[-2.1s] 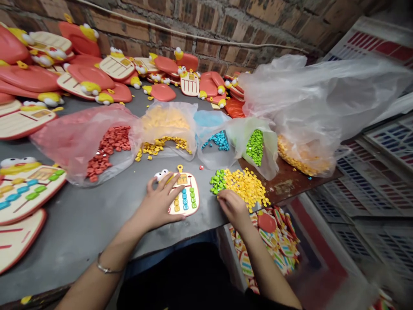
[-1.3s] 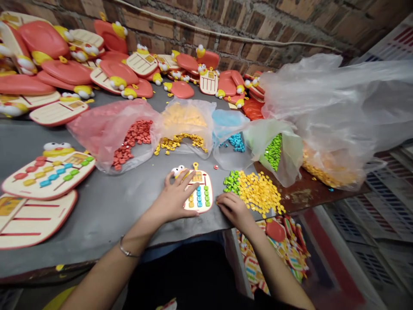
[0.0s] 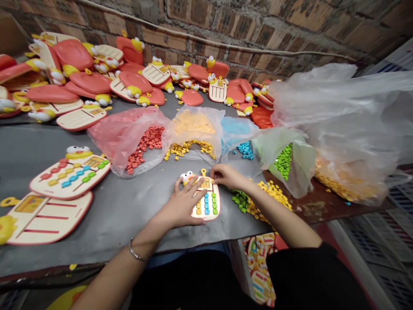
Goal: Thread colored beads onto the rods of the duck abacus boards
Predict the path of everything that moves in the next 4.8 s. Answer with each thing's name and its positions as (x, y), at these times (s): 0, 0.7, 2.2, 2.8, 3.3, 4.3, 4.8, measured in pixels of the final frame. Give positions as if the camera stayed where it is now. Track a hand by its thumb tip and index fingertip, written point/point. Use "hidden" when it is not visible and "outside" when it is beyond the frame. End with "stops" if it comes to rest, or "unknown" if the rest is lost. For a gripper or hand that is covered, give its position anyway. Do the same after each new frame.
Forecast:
red and cream duck abacus board: (191, 98) (191, 98) (191, 98) (188, 94) (192, 99) (207, 198) (206, 199)
left hand: (206, 223)/(209, 190) (206, 224)/(210, 190) (195, 201)/(203, 188) (189, 194)/(186, 184) unknown
right hand: (212, 182)/(211, 180) (210, 183)/(212, 181) (344, 207)/(344, 199) (181, 99)/(182, 100) (177, 101)/(179, 99) (198, 170)/(196, 173) (164, 153)/(157, 154)

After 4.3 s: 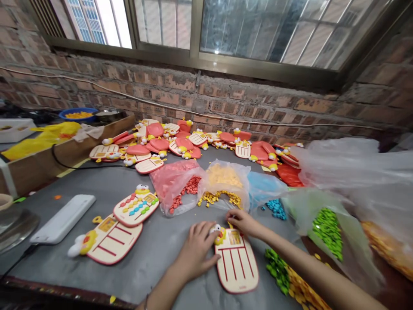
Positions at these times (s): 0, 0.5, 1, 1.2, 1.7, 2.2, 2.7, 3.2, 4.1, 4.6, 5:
left hand: (218, 256)/(222, 234) (224, 278)/(224, 243) (222, 277)/(224, 243) (221, 277)/(224, 243) (221, 276)/(225, 244) (220, 274)/(224, 243) (223, 281)/(224, 244) (227, 286)/(222, 238) (226, 286)/(224, 234) stops
right hand: (228, 221)/(226, 224) (199, 199)/(193, 199) (190, 193)/(187, 192) (190, 193)/(189, 191) (191, 192)/(190, 190) (195, 194)/(192, 192) (245, 227)/(243, 224) (242, 238)/(238, 241) (245, 256)/(243, 257) (244, 237)/(239, 237) (244, 245)/(240, 245)

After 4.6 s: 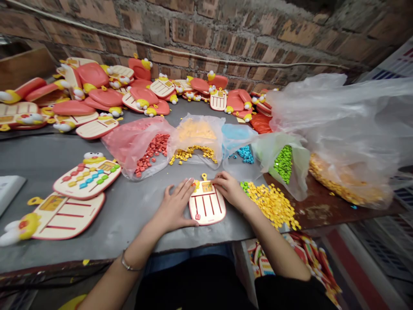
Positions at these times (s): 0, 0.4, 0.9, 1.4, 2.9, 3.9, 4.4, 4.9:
right hand: (215, 184)/(211, 185) (216, 190)/(212, 191) (197, 197)/(194, 195) (195, 203)/(192, 202) (216, 182)/(214, 185) (213, 193)/(214, 193) (197, 195)/(196, 196) (176, 172)/(174, 172)

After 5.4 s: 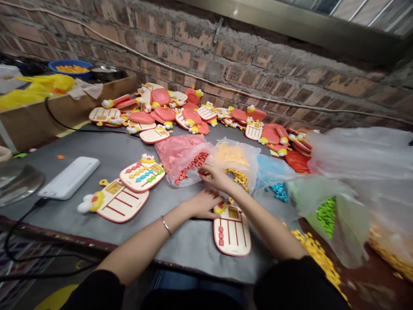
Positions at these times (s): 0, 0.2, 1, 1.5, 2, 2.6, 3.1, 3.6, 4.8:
red bead: hidden (238, 194) (229, 221) (222, 225) stops
right hand: (202, 175)/(197, 175) (238, 195)/(236, 194) (230, 221)/(230, 216) (222, 189)/(219, 188) (239, 196)/(234, 195) (244, 214)/(238, 214) (245, 222)/(238, 223) (231, 234)/(226, 231) (245, 213)/(241, 215)

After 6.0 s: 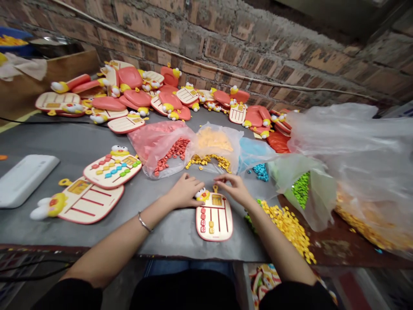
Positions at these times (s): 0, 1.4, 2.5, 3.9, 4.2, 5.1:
yellow bead: hidden hidden hidden hidden (219, 208) (211, 210)
right hand: (216, 187)/(213, 186) (225, 200)/(224, 204) (215, 223)/(211, 217) (226, 200)/(223, 204) (223, 207)/(220, 212) (250, 174)/(245, 170)

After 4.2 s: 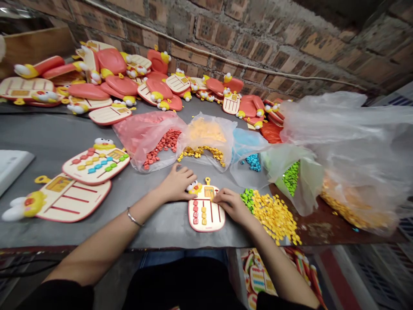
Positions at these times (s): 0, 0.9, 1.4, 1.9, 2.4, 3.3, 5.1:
yellow bead: (212, 200) (204, 201) stops
left hand: (196, 194)/(193, 184) (196, 194)/(195, 182) (196, 191)/(204, 179) (198, 192)/(205, 186) (199, 193)/(206, 187) (197, 188)/(204, 183) (196, 189)/(204, 184)
right hand: (216, 199)/(213, 203) (243, 165)/(238, 161) (229, 184)/(223, 183) (217, 194)/(214, 197) (210, 207)/(208, 208) (242, 167)/(238, 165) unknown

